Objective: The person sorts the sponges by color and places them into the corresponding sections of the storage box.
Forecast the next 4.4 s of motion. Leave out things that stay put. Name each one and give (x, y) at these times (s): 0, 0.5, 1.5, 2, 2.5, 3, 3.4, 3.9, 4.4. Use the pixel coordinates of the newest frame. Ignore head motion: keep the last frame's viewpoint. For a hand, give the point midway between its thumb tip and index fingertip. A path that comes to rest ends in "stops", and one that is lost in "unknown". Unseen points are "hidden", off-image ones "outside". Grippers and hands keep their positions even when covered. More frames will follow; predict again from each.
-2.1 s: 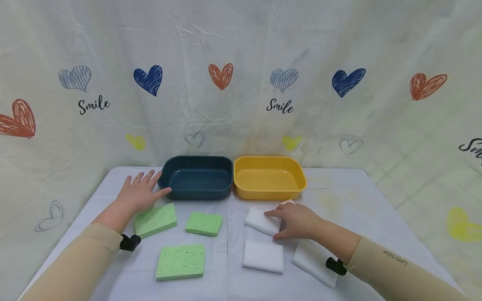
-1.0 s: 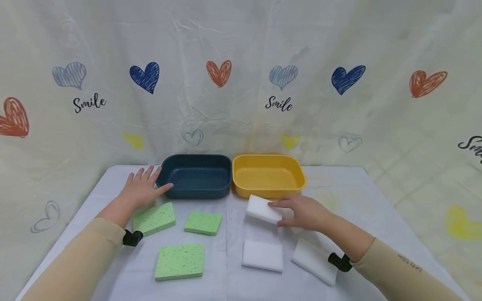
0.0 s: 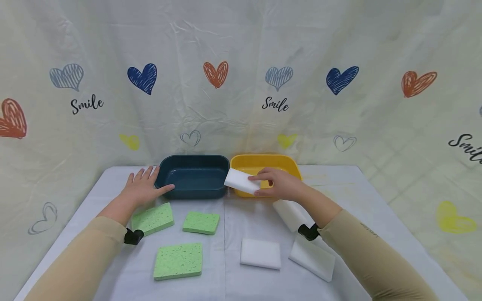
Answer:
white rectangular sponge: (242, 181) (216, 172) (195, 175) stops
right hand: (258, 189) (231, 179) (208, 181) (208, 177) (214, 178) (236, 198) (257, 223) (270, 247) (270, 257)

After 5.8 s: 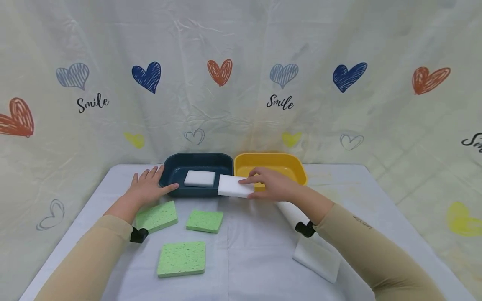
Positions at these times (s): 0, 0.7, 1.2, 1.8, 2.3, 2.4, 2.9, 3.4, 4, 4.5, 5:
white rectangular sponge: (236, 186) (210, 174) (209, 178) (212, 180) stops
right hand: (250, 192) (222, 178) (221, 181) (224, 177) (243, 176) (249, 177) (283, 192) (299, 212) (299, 220) (303, 219) (304, 212)

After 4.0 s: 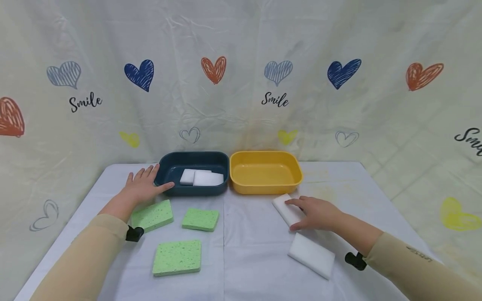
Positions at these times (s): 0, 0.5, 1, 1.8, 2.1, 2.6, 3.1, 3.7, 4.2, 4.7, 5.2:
white rectangular sponge: (288, 211) (288, 209) (285, 202) (228, 168) (214, 163) (209, 165) stops
right hand: (294, 218) (298, 216) (299, 209) (240, 175) (226, 168) (219, 168) (222, 167) (238, 172) (270, 194) (293, 221) (307, 243)

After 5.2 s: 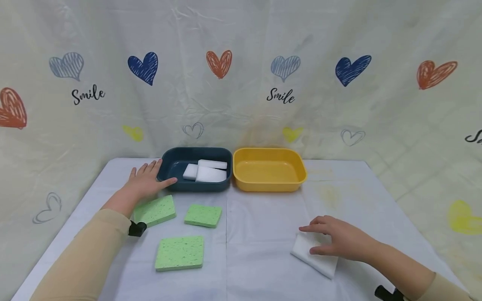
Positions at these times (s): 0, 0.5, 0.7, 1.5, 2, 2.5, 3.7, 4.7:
white rectangular sponge: (314, 254) (313, 255) (311, 251) (282, 227) (285, 228) (281, 219) (215, 169) (201, 170)
right hand: (311, 243) (311, 255) (310, 252) (290, 234) (295, 236) (295, 227) (227, 173) (211, 174)

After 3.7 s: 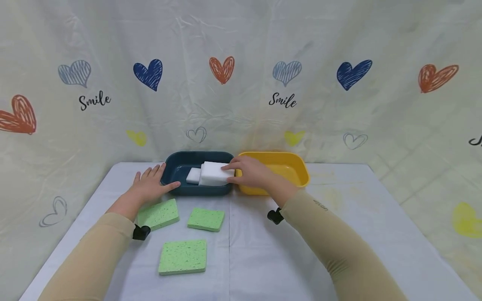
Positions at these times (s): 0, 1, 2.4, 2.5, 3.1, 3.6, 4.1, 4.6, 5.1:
white rectangular sponge: (218, 172) (204, 173) (214, 174) stops
right hand: (230, 177) (214, 177) (226, 175) (228, 173) (253, 168) (290, 170) (308, 171) stops

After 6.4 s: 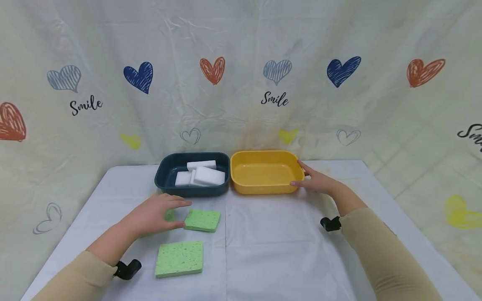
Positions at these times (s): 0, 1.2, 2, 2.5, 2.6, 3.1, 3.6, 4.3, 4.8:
small green sponge: (202, 220) (204, 220) (226, 188) (245, 171) (249, 170) (258, 175) stops
left hand: (194, 216) (201, 222) (223, 193) (243, 175) (247, 173) (259, 175) (260, 174) (257, 167) (234, 164)

